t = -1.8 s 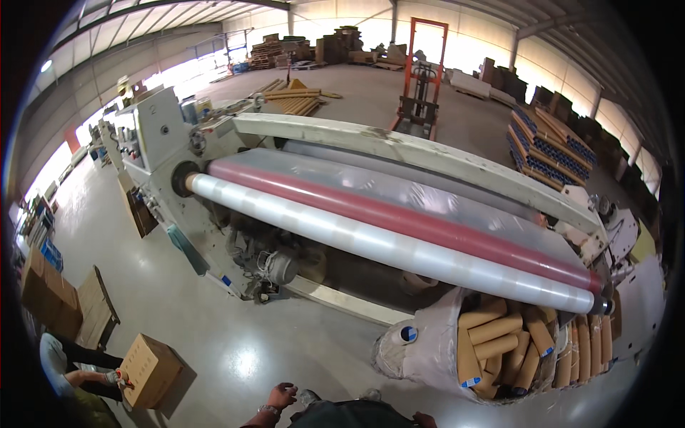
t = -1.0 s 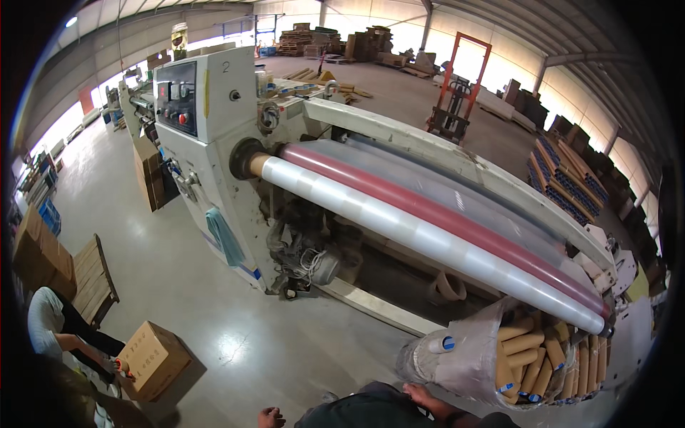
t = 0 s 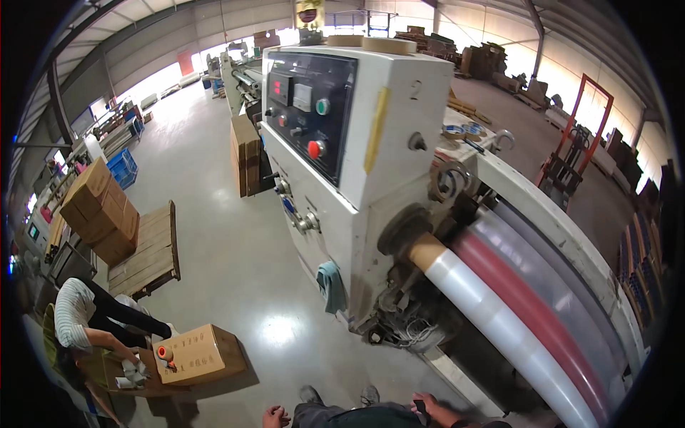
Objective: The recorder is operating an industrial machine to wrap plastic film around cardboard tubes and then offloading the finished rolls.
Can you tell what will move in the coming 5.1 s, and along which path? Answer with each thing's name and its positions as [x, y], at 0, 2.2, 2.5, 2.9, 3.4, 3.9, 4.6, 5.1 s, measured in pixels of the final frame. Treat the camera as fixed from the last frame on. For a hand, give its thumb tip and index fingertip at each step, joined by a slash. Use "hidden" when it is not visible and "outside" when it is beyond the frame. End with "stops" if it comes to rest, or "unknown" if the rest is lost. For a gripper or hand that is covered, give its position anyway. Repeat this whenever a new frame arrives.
glass jar of tea: [309, 19] [309, 19] [309, 19] [309, 19] [309, 19] [317, 19] [333, 15] [330, 19]
left hand: [281, 408]/[280, 406] [289, 301]/[291, 304] [302, 316]/[305, 313] [284, 324]/[291, 318] [265, 76]/[257, 63] [328, 35]/[320, 31] [277, 68]/[274, 59] [281, 313]/[289, 311]
right hand: [414, 395]/[413, 398] [329, 406]/[326, 408] [324, 421]/[332, 425] [353, 412]/[354, 414] [336, 415]/[343, 418] [342, 414]/[341, 416] [327, 412]/[324, 410] [344, 404]/[341, 404]

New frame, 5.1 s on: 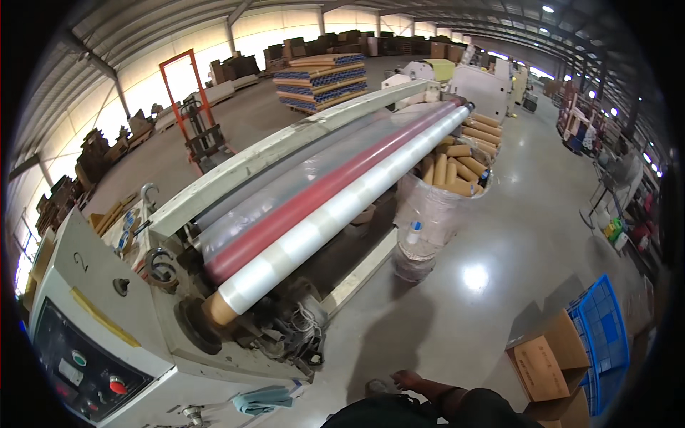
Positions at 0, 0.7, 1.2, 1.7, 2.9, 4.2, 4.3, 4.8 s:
right hand: [390, 377]/[391, 380] [408, 387]/[407, 386] [432, 359]/[383, 317] outside outside outside/[180, 423] outside/[180, 427] outside/[190, 427]

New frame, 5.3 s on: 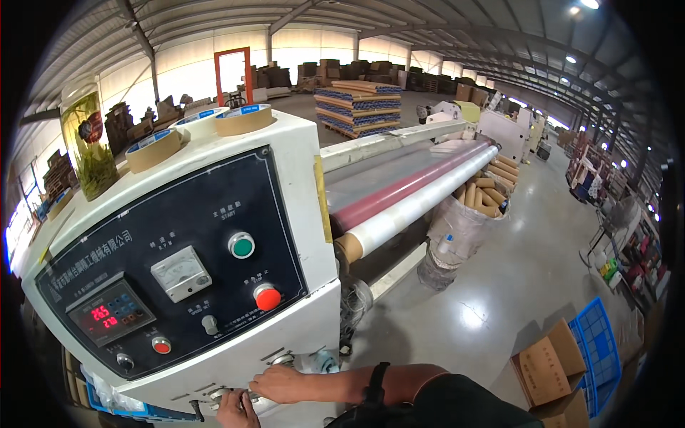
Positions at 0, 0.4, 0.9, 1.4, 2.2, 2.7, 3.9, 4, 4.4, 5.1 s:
left hand: [246, 395]/[244, 394] [245, 395]/[243, 394] [245, 396]/[243, 395] [247, 396]/[244, 396] [198, 410]/[195, 405] [379, 312]/[373, 290] [415, 223]/[400, 204] [414, 223]/[399, 205] [412, 212]/[391, 200] [324, 248]/[318, 245]
right hand: [263, 391]/[263, 387] [260, 392]/[262, 387] [260, 392]/[262, 387] [262, 393]/[264, 388] [284, 374]/[286, 369] [439, 314]/[435, 310] [427, 160]/[423, 150] [408, 140]/[405, 145] [404, 141]/[406, 145] [357, 227]/[354, 231]

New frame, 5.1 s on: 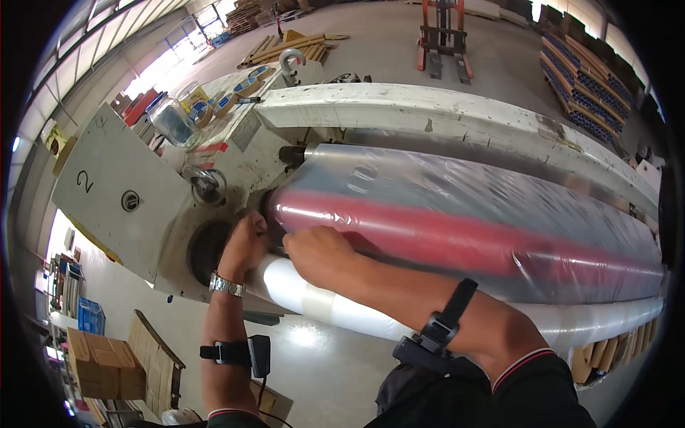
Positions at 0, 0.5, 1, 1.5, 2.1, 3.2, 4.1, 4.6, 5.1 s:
long roll of plastic film: [412, 324] [412, 324] [412, 324] [412, 324] [511, 332] [556, 331] [648, 305] hidden hidden
left hand: [264, 236]/[262, 228] [246, 231]/[248, 227] [361, 318]/[324, 304] [361, 319]/[326, 304] [309, 310]/[317, 286] [296, 273]/[297, 265] [623, 298]/[609, 286] [629, 293]/[616, 286] unknown
right hand: [300, 253]/[300, 252] [418, 289]/[421, 288] [629, 306]/[629, 305] unknown

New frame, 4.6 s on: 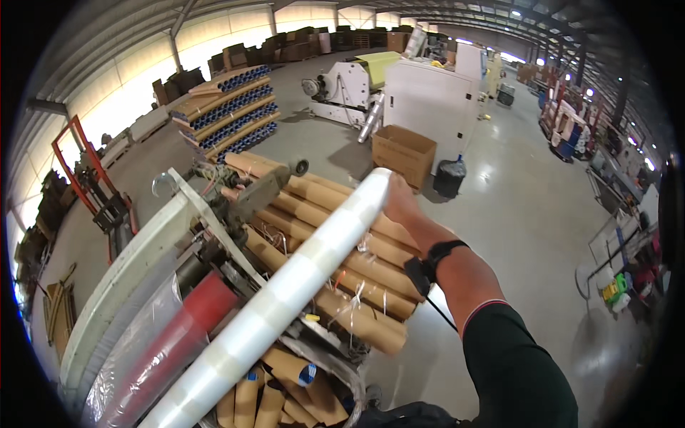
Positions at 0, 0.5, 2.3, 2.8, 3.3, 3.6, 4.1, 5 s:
long roll of plastic film: [280, 300] [343, 223] hidden hidden hidden hidden hidden hidden
left hand: [142, 421]/[148, 415] [245, 341]/[229, 337] unknown
right hand: [385, 197]/[390, 174] [403, 170]/[383, 170] [608, 351]/[613, 332] unknown

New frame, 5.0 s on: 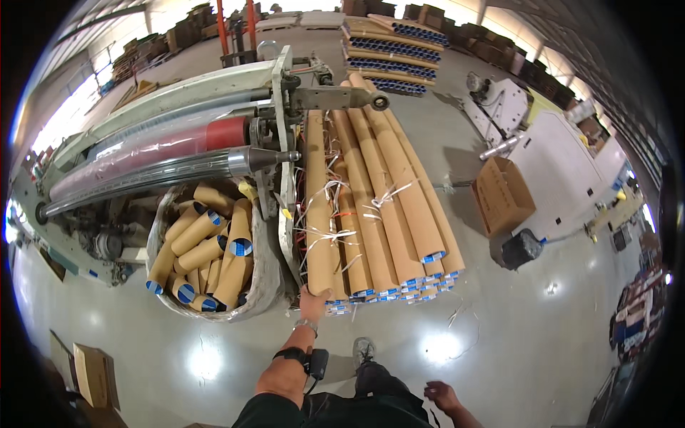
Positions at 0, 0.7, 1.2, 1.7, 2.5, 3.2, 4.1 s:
long cardboard tube: [318, 203] [253, 358] [282, 356] [432, 209] [341, 168] [120, 188] [100, 189]
short cardboard tube: [162, 267] [162, 267] [162, 267] [162, 267] [162, 267] [143, 267] [295, 173]
left hand: [331, 289]/[314, 284] outside outside [342, 205]/[343, 196] [248, 163]/[249, 164] [138, 292]/[126, 278] [111, 195]/[108, 176]
right hand: [426, 393]/[428, 386] [281, 309]/[263, 313] [338, 329]/[310, 322] [550, 206]/[538, 201] [480, 159]/[464, 157] [162, 270]/[145, 243] [298, 187]/[287, 150]

